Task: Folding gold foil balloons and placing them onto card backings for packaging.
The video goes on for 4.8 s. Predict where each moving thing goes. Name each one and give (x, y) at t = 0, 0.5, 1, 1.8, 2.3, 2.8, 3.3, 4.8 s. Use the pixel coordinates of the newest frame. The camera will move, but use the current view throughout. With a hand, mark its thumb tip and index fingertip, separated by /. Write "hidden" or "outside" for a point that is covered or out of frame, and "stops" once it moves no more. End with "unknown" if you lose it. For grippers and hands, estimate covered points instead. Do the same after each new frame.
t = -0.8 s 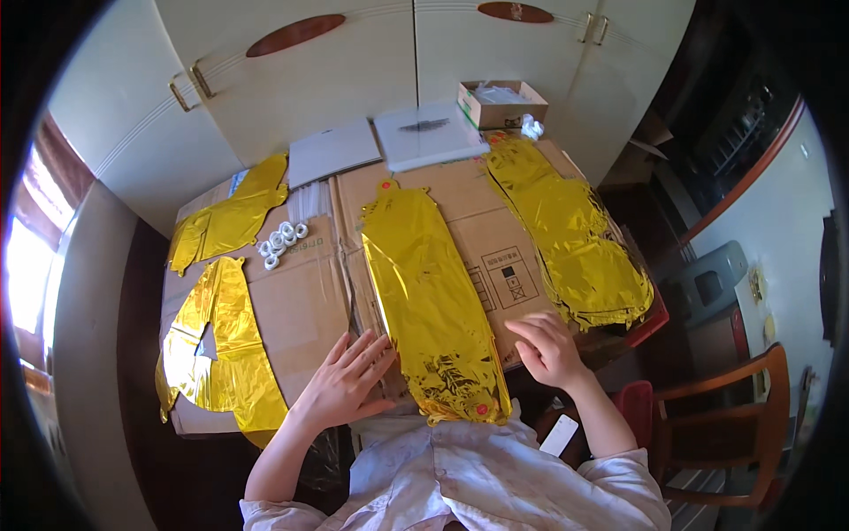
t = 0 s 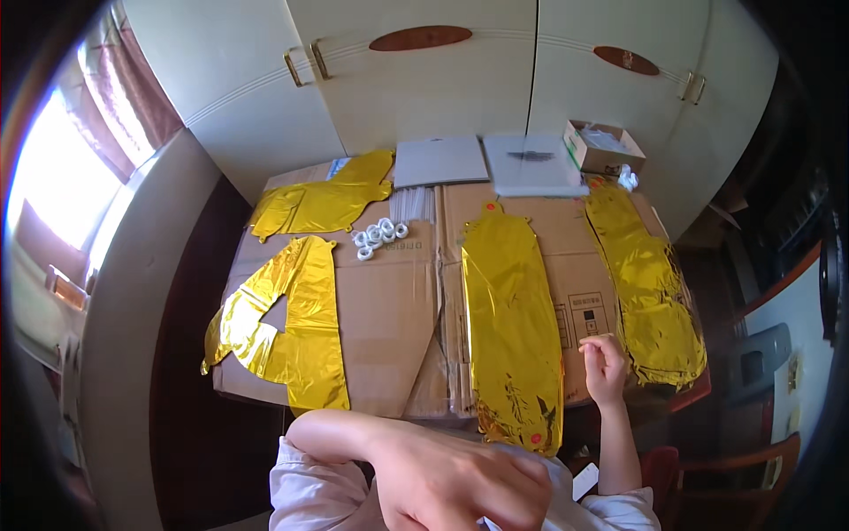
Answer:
grey card backing with hang slot: (440, 161) (440, 161) (442, 157) (510, 168) (528, 288) (520, 286) (517, 291) hidden
left hand: outside (504, 358)/(526, 349) (448, 189)/(439, 173) (479, 196)/(482, 197) (514, 338)/(521, 324) (500, 329)/(524, 312) (499, 331)/(523, 315) unknown
right hand: (587, 346)/(584, 346) (579, 347)/(576, 347) (572, 350)/(571, 347) (578, 345)/(577, 338) (565, 293)/(574, 269) (553, 294)/(561, 272) (541, 317)/(538, 298) unknown

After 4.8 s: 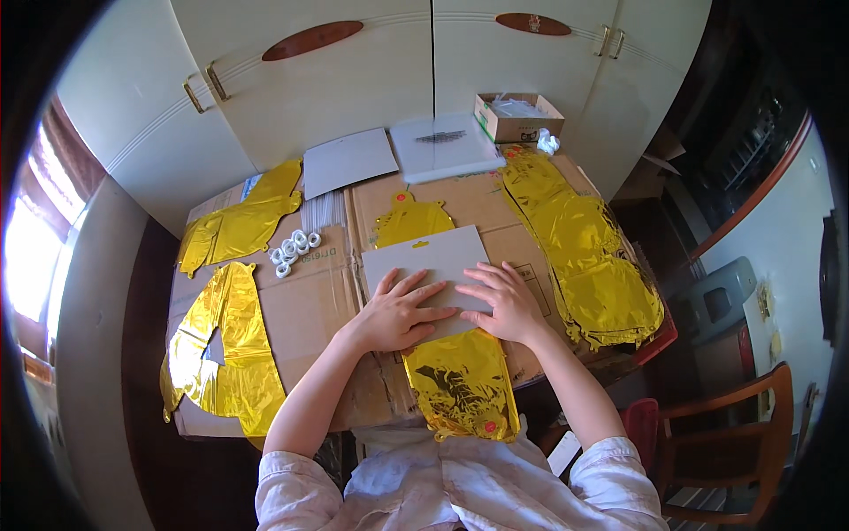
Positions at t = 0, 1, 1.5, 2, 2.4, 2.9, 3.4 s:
long gold foil balloon: (452, 361) (453, 362) (435, 288) (432, 291) (430, 294) (429, 291) (430, 278)
grey card backing with hang slot: hidden (434, 284) (378, 267) stops

